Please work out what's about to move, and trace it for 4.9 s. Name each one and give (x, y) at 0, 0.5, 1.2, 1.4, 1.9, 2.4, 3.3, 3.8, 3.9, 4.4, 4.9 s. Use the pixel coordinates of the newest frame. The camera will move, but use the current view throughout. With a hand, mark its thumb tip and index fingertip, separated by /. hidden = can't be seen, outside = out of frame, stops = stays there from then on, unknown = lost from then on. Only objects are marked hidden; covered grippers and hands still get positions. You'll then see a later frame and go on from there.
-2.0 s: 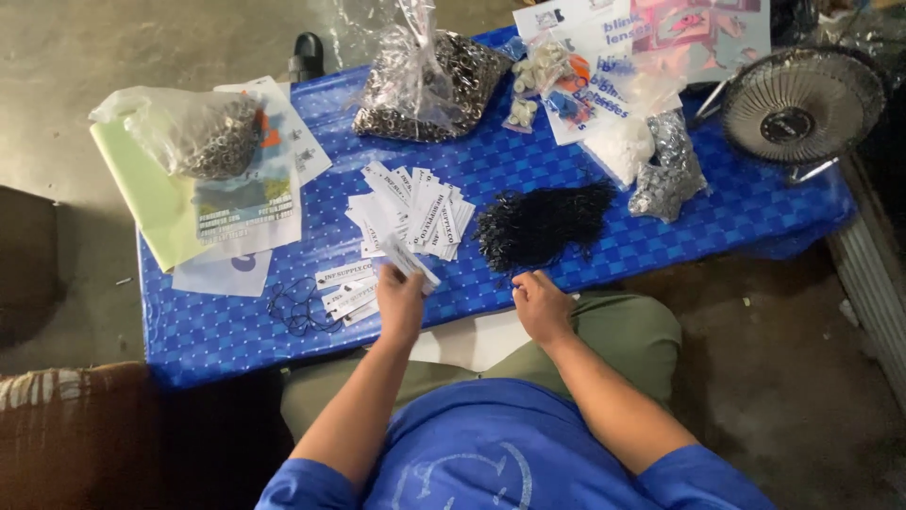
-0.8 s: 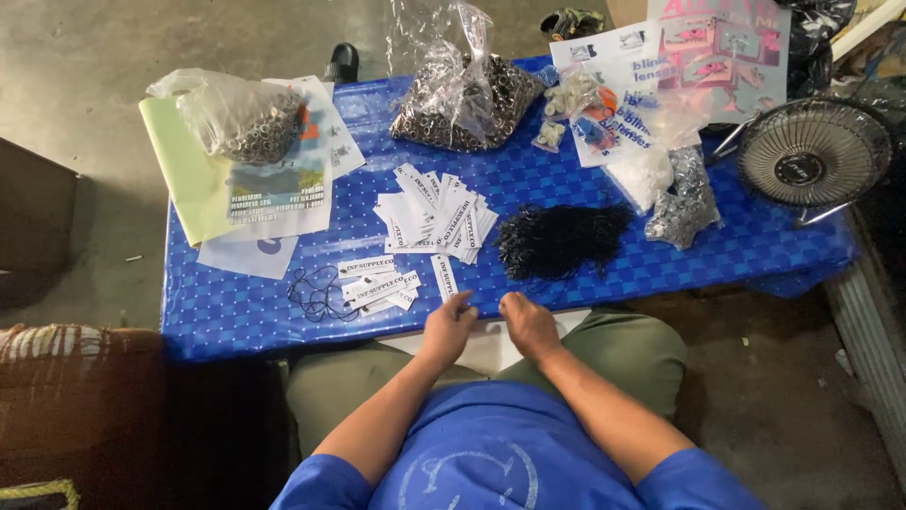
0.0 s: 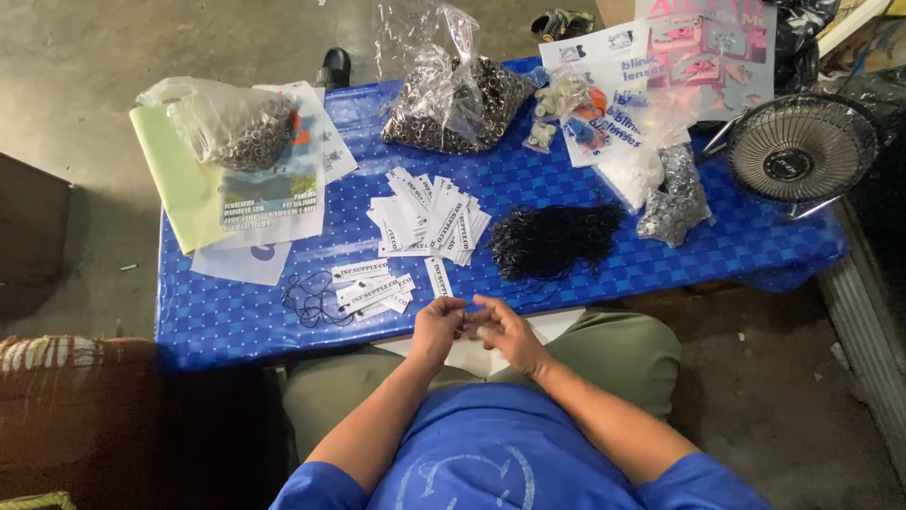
white printed hang tag: (439, 280) (439, 280) (439, 280) (439, 280) (439, 280) (442, 272) (444, 276) (446, 287) (453, 291) (468, 289) (469, 292)
thin black string: (467, 315) (481, 315) (485, 319) (492, 309) (509, 304) (489, 293) (486, 298) (484, 296) (480, 294) (478, 278) (485, 278)
left hand: (460, 314)/(463, 307) (465, 333)/(470, 324) (477, 338)/(485, 335) (465, 329)/(470, 324) (466, 330)/(472, 327) (458, 289)/(426, 266) (444, 294)/(433, 285) (446, 293)/(437, 276) (453, 297)/(444, 272) (467, 303)/(469, 274) (469, 305)/(473, 275)
right hand: (478, 332)/(472, 300) (520, 297)/(505, 277) (506, 297)/(501, 302) (532, 282)/(522, 282) (553, 271)/(544, 266) (507, 294)/(499, 285) (503, 299)/(495, 290) (498, 299)/(492, 286) (489, 293)/(486, 286) (475, 277)/(476, 275) (484, 279)/(487, 274)

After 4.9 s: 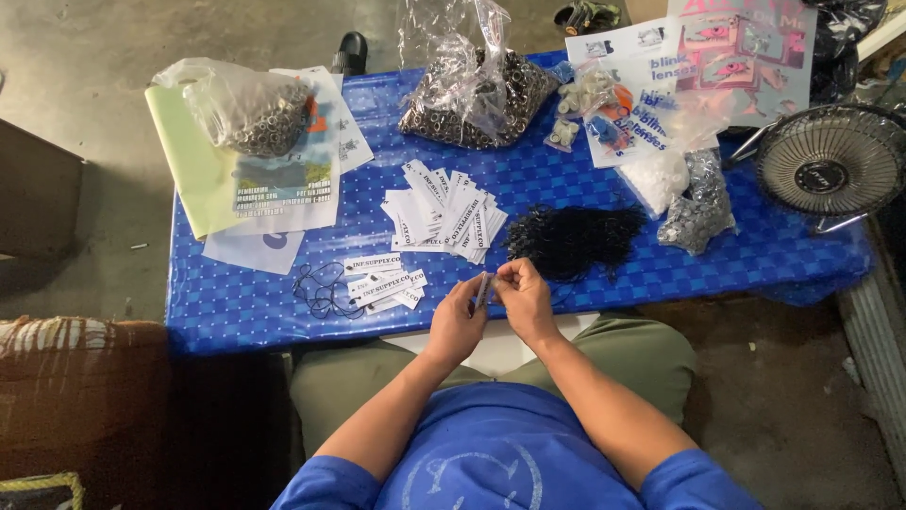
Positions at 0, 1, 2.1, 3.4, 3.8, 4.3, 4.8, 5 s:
white printed hang tag: (480, 295) (487, 326) (485, 308) (470, 306) (492, 318) (492, 306) (473, 324) (465, 319)
thin black string: (497, 280) (486, 293) (486, 297) (466, 299) (465, 301) (445, 295) (388, 311) (376, 317)
left hand: (480, 307)/(485, 277) (475, 297)/(484, 297) (482, 307)/(481, 299) (461, 297)/(469, 303) (455, 294)/(462, 296) (395, 281)/(396, 284) (340, 294)/(336, 296) (333, 302)/(328, 302)
right hand: (496, 281)/(499, 276) (491, 296)/(494, 289) (492, 298)/(493, 292) (472, 314)/(470, 296) (485, 306)/(478, 291) (491, 308)/(491, 305) (487, 329)/(481, 323) (481, 328)/(478, 321)

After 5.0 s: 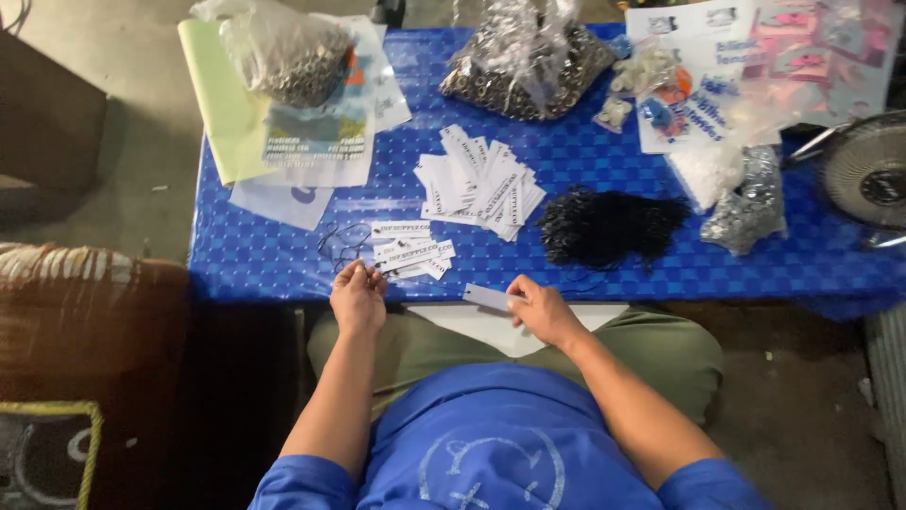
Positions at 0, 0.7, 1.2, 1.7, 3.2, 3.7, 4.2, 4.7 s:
white printed hang tag: (491, 297) (429, 249) stops
thin black string: (403, 286) (352, 260) (353, 251) stops
thin black string: hidden hidden hidden (567, 270) (523, 289) (523, 296) (516, 298) (514, 298)
left hand: (359, 266)/(355, 265) (319, 263)/(312, 261) (382, 262)/(368, 244) (494, 318)/(499, 276) (522, 297)/(524, 285) (525, 300)/(510, 306) (519, 298)/(509, 307) (515, 300)/(507, 303)
right hand: (510, 308)/(506, 302) (501, 292)/(493, 271) (525, 293)/(518, 279) (566, 279)/(565, 274) (530, 295)/(529, 289) (523, 302)/(528, 298) (520, 309)/(520, 293) (521, 306)/(513, 273)

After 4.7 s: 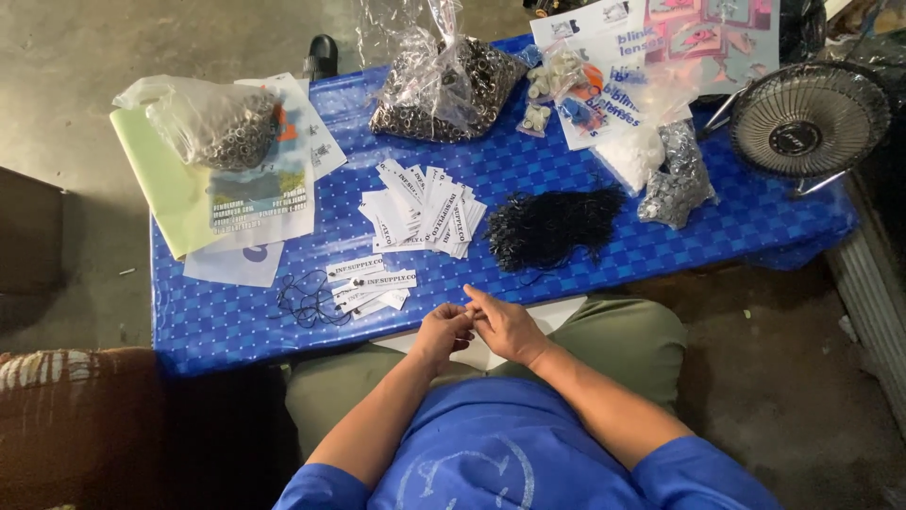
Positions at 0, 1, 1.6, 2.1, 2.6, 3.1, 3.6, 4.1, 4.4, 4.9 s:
thin black string: (471, 310) (471, 303) (464, 311) (470, 305) (474, 306) (460, 313) (461, 294) (470, 292) (481, 287) (491, 282)
left hand: (474, 313)/(468, 316) (465, 310)/(465, 313) (451, 310)/(451, 301) (487, 329)/(486, 308) (469, 305)/(474, 295) (440, 300)/(442, 303) (409, 285)/(413, 290) (414, 294)/(417, 298) (431, 297)/(436, 303) (436, 248)/(431, 242)
right hand: (477, 318)/(462, 288) (473, 319)/(464, 284) (468, 325)/(477, 307) (468, 306)/(470, 303) (475, 311)/(476, 303) (471, 317)/(473, 318) (504, 289)/(500, 290) (513, 275)/(508, 265) (521, 259)/(519, 258) (500, 283)/(495, 277)

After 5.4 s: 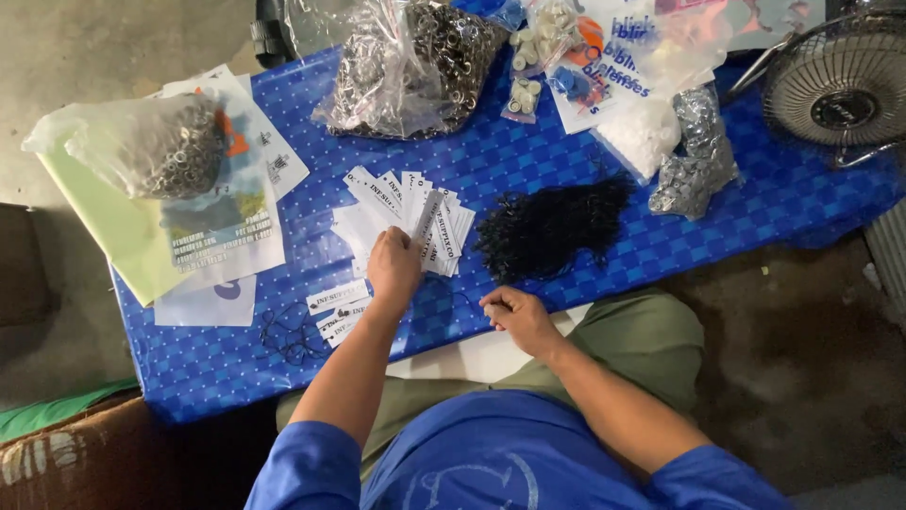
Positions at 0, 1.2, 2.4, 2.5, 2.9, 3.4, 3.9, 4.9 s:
white printed hang tag: (425, 217) (466, 328) (478, 370) (476, 358) (478, 374) (473, 380) (475, 392) (487, 345)
thin black string: (477, 305) (474, 341) (479, 348) (474, 354) (469, 352) (464, 346) (456, 359) (423, 344)
left hand: (418, 248)/(408, 249) (465, 356)/(465, 324) (468, 354)/(475, 340) (461, 352)/(472, 341) (464, 356)/(465, 340) (463, 349)/(466, 339) (459, 349)/(457, 353) (354, 329)/(359, 334)
right hand: (488, 309)/(482, 305) (471, 331)/(468, 325) (483, 331)/(478, 326) (482, 337)/(476, 327) (479, 342)/(473, 331) (481, 345)/(469, 331) (476, 356)/(461, 346) (489, 338)/(462, 315)

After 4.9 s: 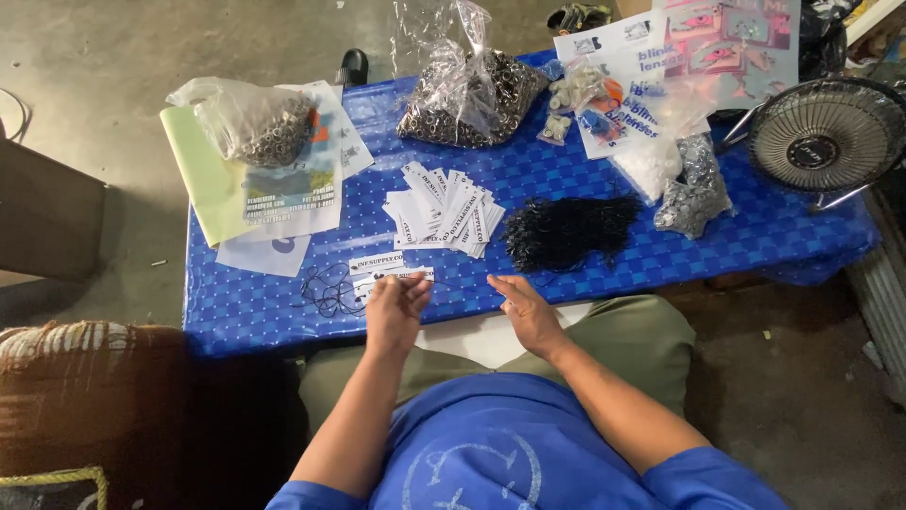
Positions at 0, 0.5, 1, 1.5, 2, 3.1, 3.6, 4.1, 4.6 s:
white printed hang tag: (507, 302) (487, 313) (443, 290) (374, 250) stops
thin black string: (453, 288) (411, 308) (359, 305) (314, 291) (311, 292) (325, 282) stops
thin black string: hidden hidden hidden hidden hidden (575, 262) (528, 269) (523, 266) (517, 274)
left hand: (392, 276)/(396, 281) (360, 292)/(366, 295) (318, 296)/(327, 300) (271, 290)/(276, 296) (258, 302)/(257, 309) (435, 279)/(435, 263) (466, 303)/(465, 289) (466, 306)/(464, 290) (472, 303)/(473, 279)
right hand: (507, 304)/(487, 278) (482, 318)/(474, 306) (445, 307)/(445, 281) (398, 281)/(399, 238) (524, 277)/(521, 263) (575, 267)/(576, 263) (531, 286)/(525, 270) (523, 292)/(521, 268) (526, 285)/(525, 261)

